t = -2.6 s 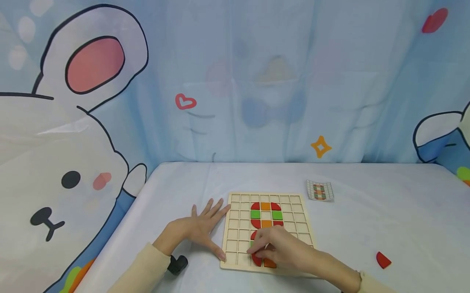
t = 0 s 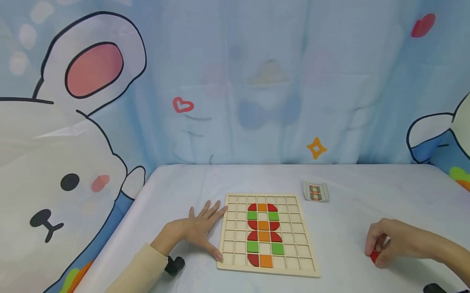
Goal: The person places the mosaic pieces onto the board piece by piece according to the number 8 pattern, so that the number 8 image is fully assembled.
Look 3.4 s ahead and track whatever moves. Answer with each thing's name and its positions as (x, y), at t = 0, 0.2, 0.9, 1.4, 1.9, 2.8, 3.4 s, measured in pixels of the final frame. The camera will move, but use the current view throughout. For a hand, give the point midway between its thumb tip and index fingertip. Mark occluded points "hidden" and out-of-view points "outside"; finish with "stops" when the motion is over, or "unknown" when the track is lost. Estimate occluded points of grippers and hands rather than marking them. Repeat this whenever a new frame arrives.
red quarter-circle mosaic piece: (375, 256) (374, 256) (371, 257) (351, 257) (307, 254) (280, 262) (277, 261)
right hand: (379, 252) (379, 253) (377, 254) (357, 256) (314, 254) (287, 255) (287, 256)

